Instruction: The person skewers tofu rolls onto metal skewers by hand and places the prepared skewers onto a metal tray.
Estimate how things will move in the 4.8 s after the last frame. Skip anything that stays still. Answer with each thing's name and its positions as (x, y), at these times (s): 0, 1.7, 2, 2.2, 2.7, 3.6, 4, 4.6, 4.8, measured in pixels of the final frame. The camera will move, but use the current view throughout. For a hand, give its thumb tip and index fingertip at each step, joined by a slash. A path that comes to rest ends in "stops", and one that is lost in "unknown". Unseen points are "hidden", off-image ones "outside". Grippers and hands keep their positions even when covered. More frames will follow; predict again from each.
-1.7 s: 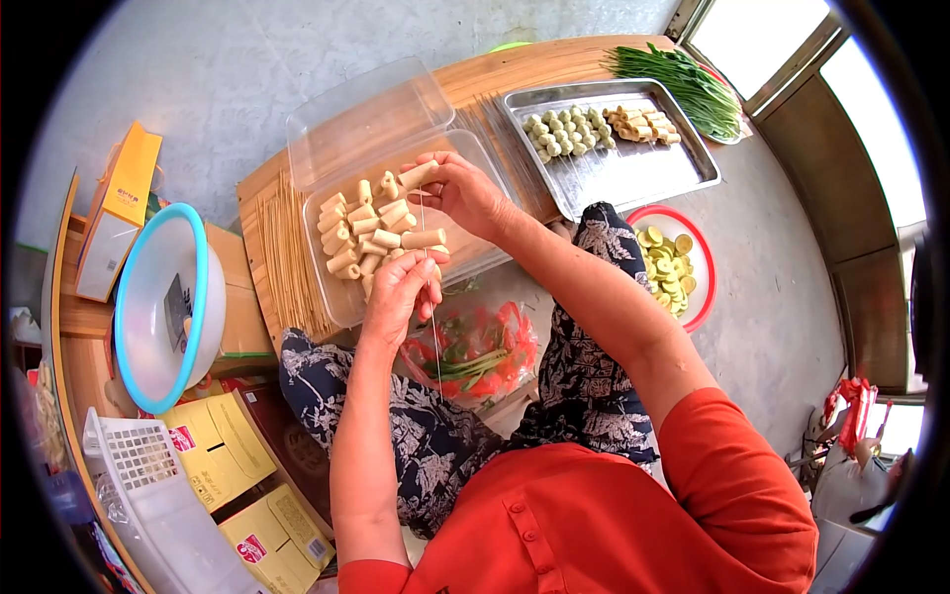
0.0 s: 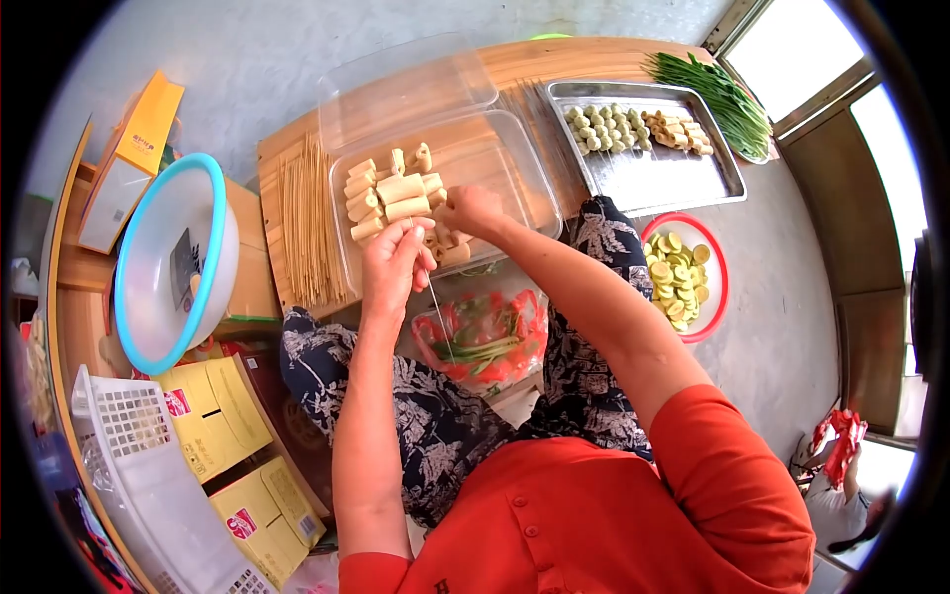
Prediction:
thin metal skewer: (423, 264) (458, 274) (458, 273) (456, 274) (453, 276) (442, 271) (436, 269) (456, 270) (456, 269)
beige tofu roll: (407, 209) (455, 217) (455, 218) (451, 217) (445, 214) (435, 216) (427, 214) (458, 229) (458, 228)
beige tofu roll: (401, 190) (454, 198) (454, 199) (449, 197) (443, 195) (433, 199) (425, 198) (459, 212) (459, 211)
beige tofu roll: hidden (452, 151) (453, 153) (447, 160) (441, 175) (431, 181) (423, 178) (463, 193) (463, 191)
beige tofu roll: hidden hidden hidden hidden hidden (468, 235) (457, 233) (476, 147) (474, 147)
left hand: (417, 228)/(432, 227) (461, 241)/(473, 243) (461, 240)/(474, 244) (459, 239)/(472, 243) (453, 234)/(467, 237) (439, 232)/(450, 235) (435, 233)/(445, 230) (459, 251)/(469, 251) (461, 251)/(471, 251)
right hand: (450, 219)/(457, 212) (467, 145)/(453, 135) (467, 146)/(452, 138) (463, 153)/(447, 146) (458, 167)/(440, 157) (456, 173)/(435, 167) (463, 234)/(460, 229) (477, 157)/(469, 138) (474, 157)/(467, 139)

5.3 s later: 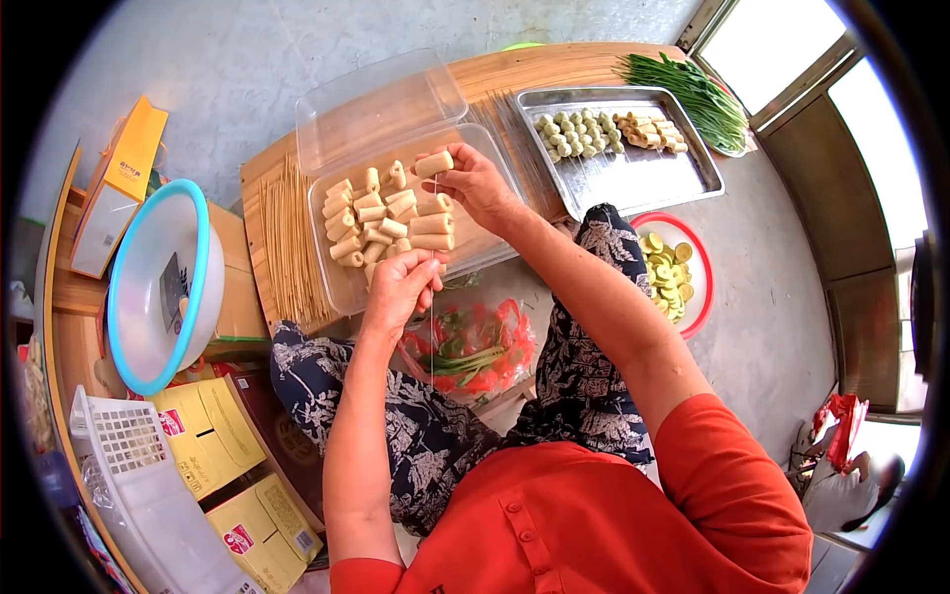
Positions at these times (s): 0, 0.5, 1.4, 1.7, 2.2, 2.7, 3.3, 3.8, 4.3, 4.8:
thin metal skewer: (431, 281) (432, 281) (427, 281) (424, 277) (426, 272) (425, 268) (403, 243) (593, 127) (686, 152) (688, 158)
beige tofu roll: (430, 240) (431, 240) (424, 238) (422, 235) (423, 234) (422, 234) (382, 201) (571, 79) (675, 136) (680, 144)
beige tofu roll: (429, 223) (429, 222) (421, 220) (420, 217) (423, 218) (421, 217) (372, 187) (565, 68) (671, 127) (675, 134)
beige tofu roll: (432, 204) (431, 202) (424, 199) (423, 199) (424, 200) (421, 201) (362, 175) (558, 56) (666, 117) (669, 124)
beige tofu roll: (433, 165) (428, 165) (422, 177) (422, 181) (424, 182) (422, 184) (349, 162) (554, 45) (661, 107) (662, 115)
right hand: (437, 172)/(434, 155) (447, 157)/(435, 154) (439, 167)/(430, 165) (439, 166)/(424, 168) (427, 182)/(409, 184) (426, 184)/(406, 191) (432, 276)/(430, 280) (600, 152)/(592, 157) (689, 166)/(686, 169) (687, 175)/(689, 176)

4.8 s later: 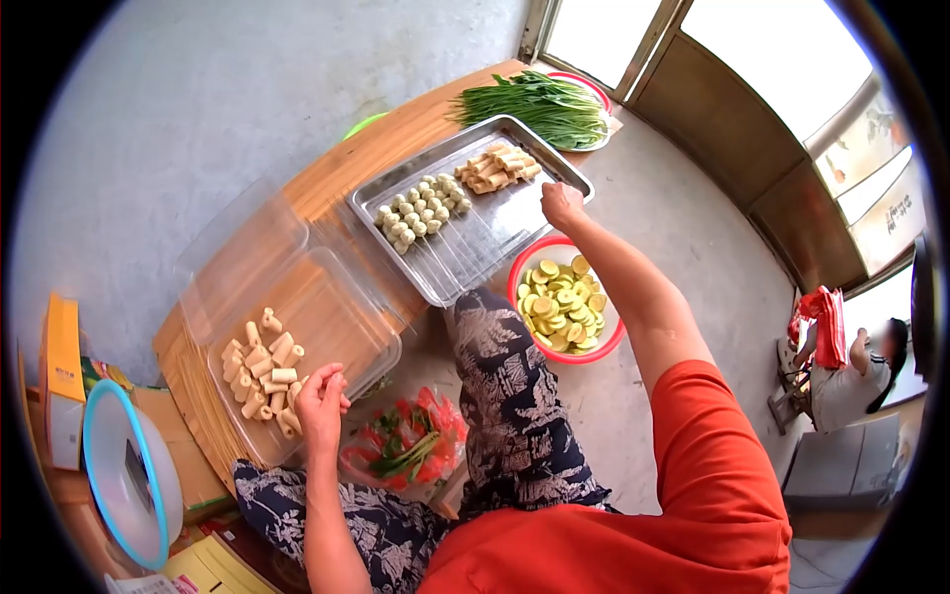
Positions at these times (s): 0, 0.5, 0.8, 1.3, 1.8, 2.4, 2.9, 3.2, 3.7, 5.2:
thin metal skewer: hidden hidden hidden (378, 266) (385, 280) (261, 448) (233, 446) (230, 435) (264, 445) (261, 431)
left hand: (338, 375)/(339, 366) (320, 396)/(323, 385) (292, 413)/(295, 400) (286, 429)/(287, 418) (287, 429)/(291, 417) (247, 440)/(255, 429) (221, 441)/(230, 429) (224, 432)/(235, 421) (236, 427)/(249, 415) (235, 423)/(246, 407)
right hand: (545, 199)/(548, 199) (363, 251)/(371, 249) (370, 273)/(375, 272) (387, 287)/(392, 288) (384, 281)/(386, 286) (295, 468)/(296, 463) (229, 382)/(230, 371) (234, 380)/(235, 366) (298, 335)/(299, 331) (320, 324)/(323, 322)

